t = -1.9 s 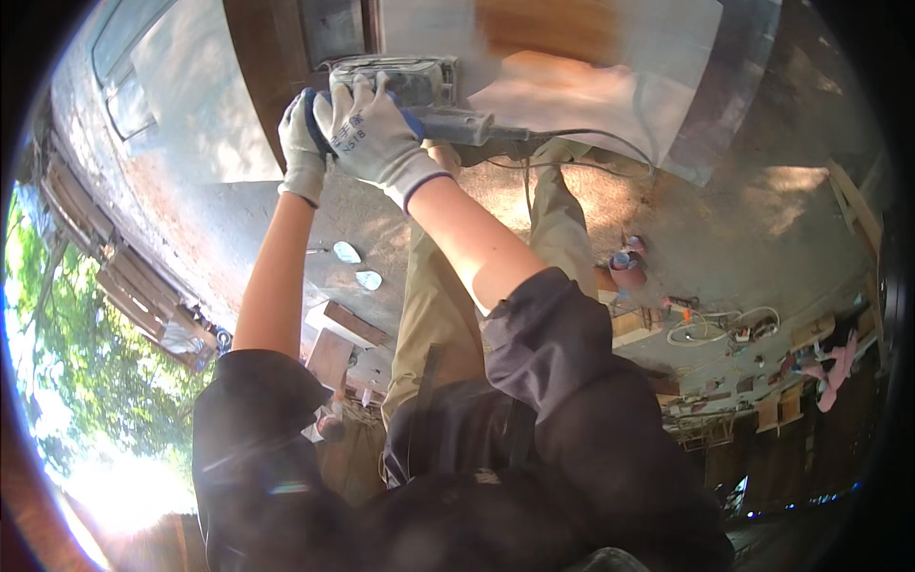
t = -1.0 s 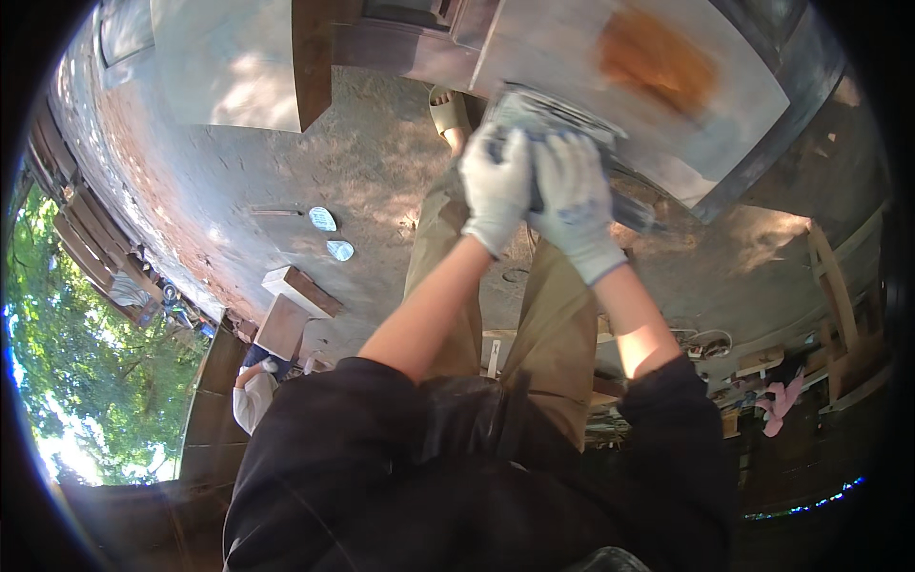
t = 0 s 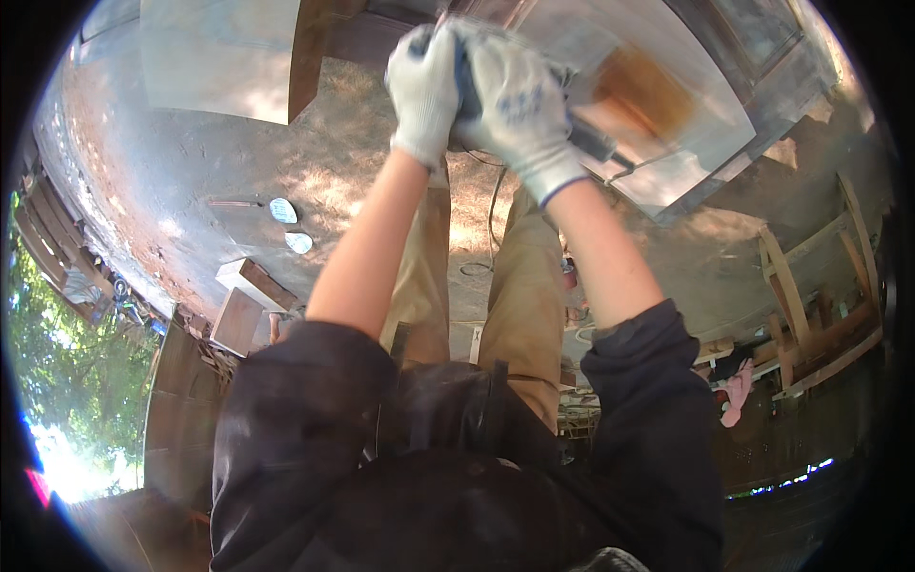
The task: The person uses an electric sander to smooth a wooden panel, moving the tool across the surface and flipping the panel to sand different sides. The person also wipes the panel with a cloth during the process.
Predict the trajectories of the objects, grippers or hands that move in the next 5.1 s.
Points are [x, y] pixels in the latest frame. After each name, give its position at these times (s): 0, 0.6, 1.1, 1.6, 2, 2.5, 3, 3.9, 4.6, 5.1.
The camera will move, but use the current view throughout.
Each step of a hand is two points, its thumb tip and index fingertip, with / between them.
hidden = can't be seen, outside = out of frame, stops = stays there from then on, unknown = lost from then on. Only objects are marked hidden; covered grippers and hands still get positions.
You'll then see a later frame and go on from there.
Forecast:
electric sander: [508, 89] [520, 140] [604, 159] [610, 166] [615, 172] [749, 93] [618, 161] [605, 166] [580, 154] [561, 146]
left hand: [450, 32]/[454, 39] [497, 114]/[485, 110] [652, 195]/[597, 138] [760, 30]/outside [656, 218]/[627, 166] [797, 127]/[777, 92] [649, 184]/[616, 143] [626, 187]/[606, 161] outside [564, 156]/[534, 133]
right hand: [453, 112]/[471, 46] [481, 177]/[509, 127] [647, 180]/[616, 153] outside [642, 191]/[631, 171] [780, 120]/[764, 95] [604, 169]/[614, 144] [601, 185]/[605, 159] outside [535, 162]/[553, 130]

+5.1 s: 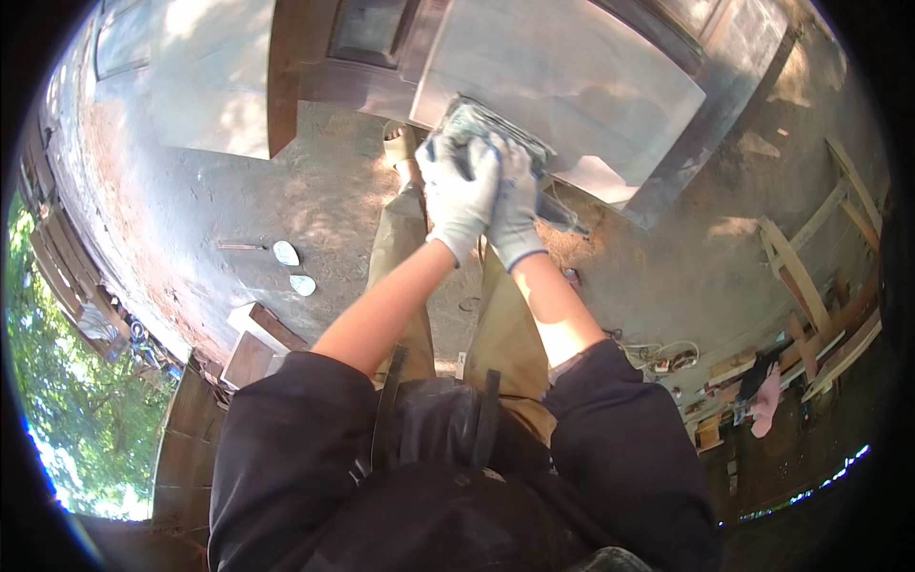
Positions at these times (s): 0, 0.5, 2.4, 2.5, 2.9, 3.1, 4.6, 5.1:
electric sander: [492, 146] [647, 158] [455, 94] [463, 75] outside outside [511, 16] [717, 123]
left hand: [487, 150]/[460, 137] [698, 195]/[685, 166] [454, 83]/[427, 70] [461, 60]/[432, 50] outside outside outside [732, 163]/[742, 85]
right hand: [476, 169]/[485, 134] [680, 192]/[667, 170] [426, 116]/[440, 71] [429, 95]/[443, 51] outside outside outside [708, 104]/[728, 108]

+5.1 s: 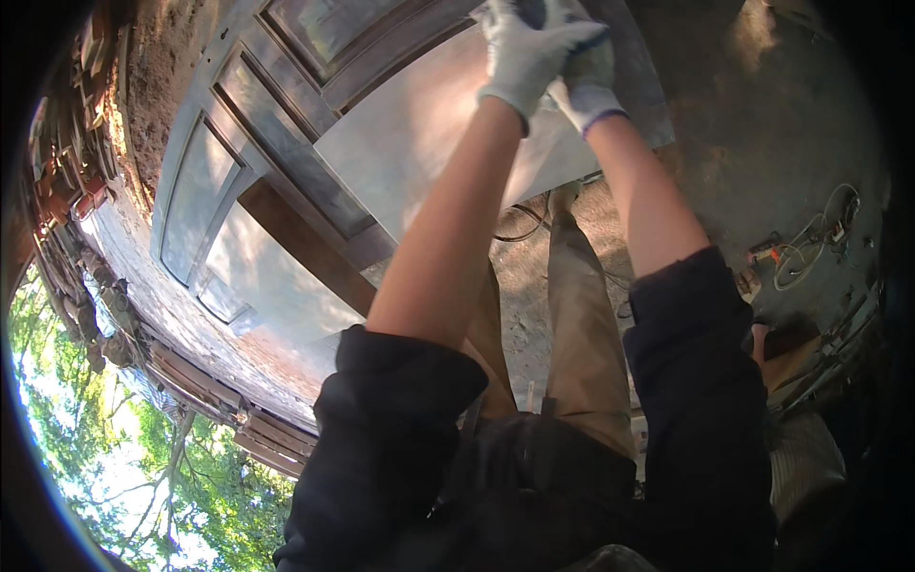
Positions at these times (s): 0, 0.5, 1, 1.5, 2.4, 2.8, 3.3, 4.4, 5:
electric sander: [540, 21] [421, 178] [443, 213] [599, 124] [367, 197] [381, 204] [490, 186] [585, 43] [625, 157]
left hand: [595, 31]/outside [402, 193]/[348, 174] [408, 235]/[406, 219] [661, 167]/[562, 103] [354, 207]/[304, 189] [374, 215]/[341, 182] [528, 234]/[464, 174] [416, 139]/[451, 124] [407, 100]/[427, 121]
right hand: [518, 20]/outside [368, 202]/[369, 158] [391, 254]/[377, 227] [582, 145]/[597, 105] [335, 211]/[317, 177] [349, 207]/[335, 177] [486, 205]/[498, 166] [578, 11]/outside [633, 161]/[652, 128]

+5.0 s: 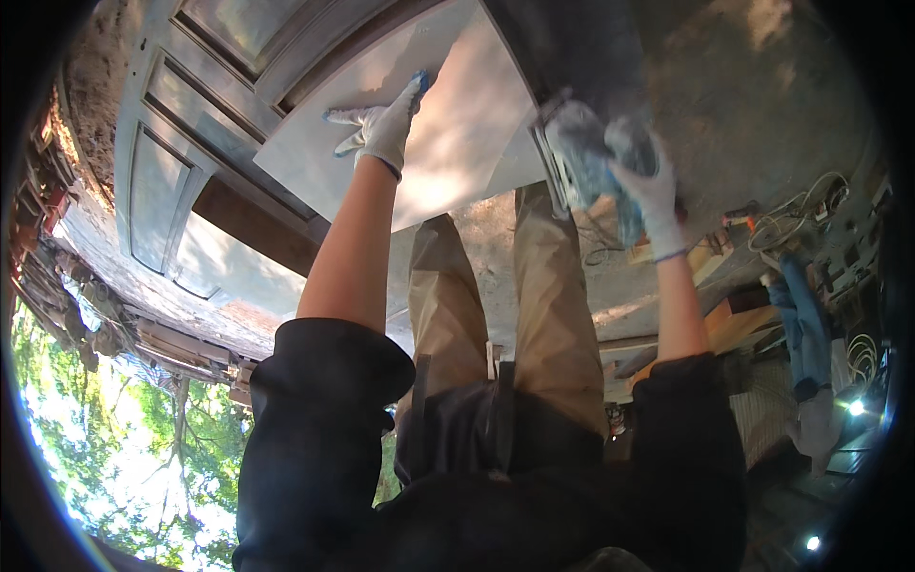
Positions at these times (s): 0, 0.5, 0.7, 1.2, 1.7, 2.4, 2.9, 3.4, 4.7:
electric sander: [598, 157] [571, 61] [592, 142] [563, 49] [595, 134] [552, 83] [484, 220] [341, 242] [247, 170]
left hand: [353, 82]/[379, 95] [346, 95]/[382, 120] [346, 93]/[381, 113] [324, 101]/[351, 121] [339, 98]/[382, 101] [414, 130]/[414, 85] [414, 241]/[402, 217] [296, 244]/[301, 232] [230, 200]/[203, 179]
right hand: [605, 165]/[634, 125] [580, 17]/outside [607, 141]/[631, 100] [581, 30]/outside [613, 127]/[629, 93] [519, 38]/outside [496, 257]/[488, 221] [330, 232]/[327, 217] [284, 161]/[254, 135]

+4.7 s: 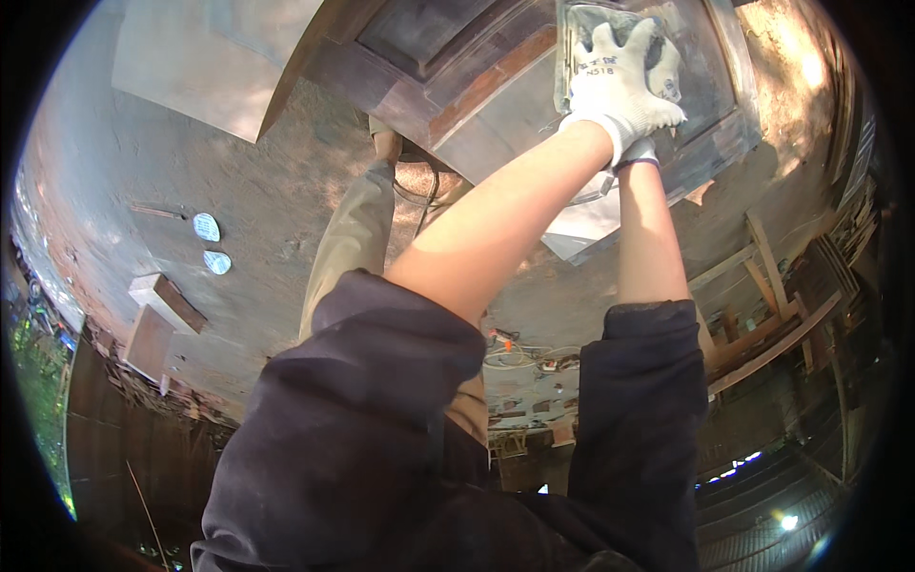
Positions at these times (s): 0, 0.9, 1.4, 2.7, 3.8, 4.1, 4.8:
electric sander: [612, 60] [625, 167] [577, 212] [477, 82] [531, 41] [434, 110] [533, 61]
left hand: [673, 122]/[645, 27] [667, 222]/[670, 144] [583, 284]/[593, 220] [472, 78]/[482, 35] [560, 15]/outside [404, 117]/[416, 70] [563, 39]/[583, 6]
right hand: [601, 93]/[626, 64] [613, 157]/[628, 150] [562, 226]/[586, 217] [391, 85]/[415, 93] [458, 3]/[468, 19] [352, 126]/[371, 126] [475, 22]/[486, 35]

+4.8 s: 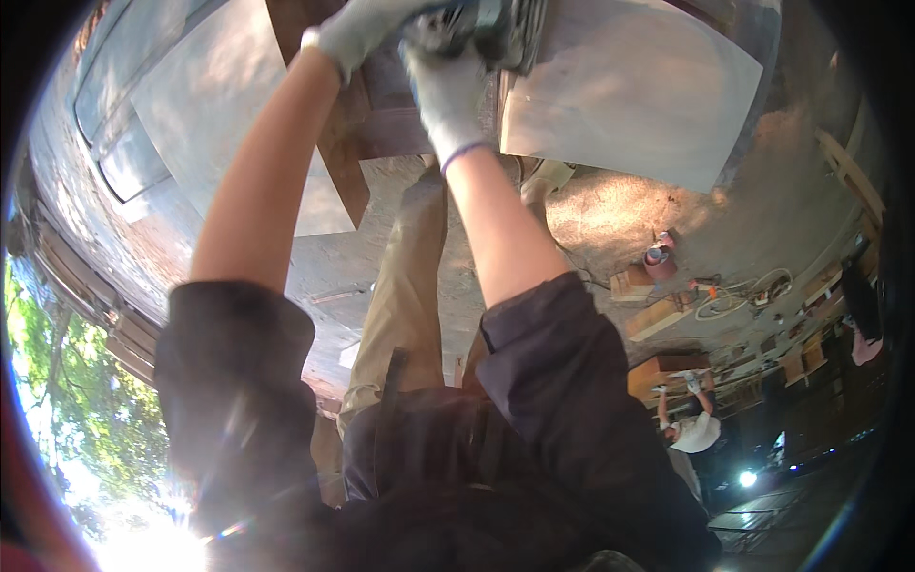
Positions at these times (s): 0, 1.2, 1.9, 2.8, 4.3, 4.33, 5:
electric sander: [483, 26] [642, 100] [564, 63] outside [646, 115] [662, 105] [539, 75]
left hand: outside [685, 100]/[665, 31] [606, 2]/outside outside [680, 137]/[700, 107] [699, 129]/[713, 100] [594, 84]/[585, 64]
right hand: [406, 42]/[433, 38] [606, 116]/[646, 109] [558, 90]/[599, 88] [706, 83]/[726, 89] [605, 126]/[638, 131] [622, 113]/[650, 118] [501, 120]/[559, 110]

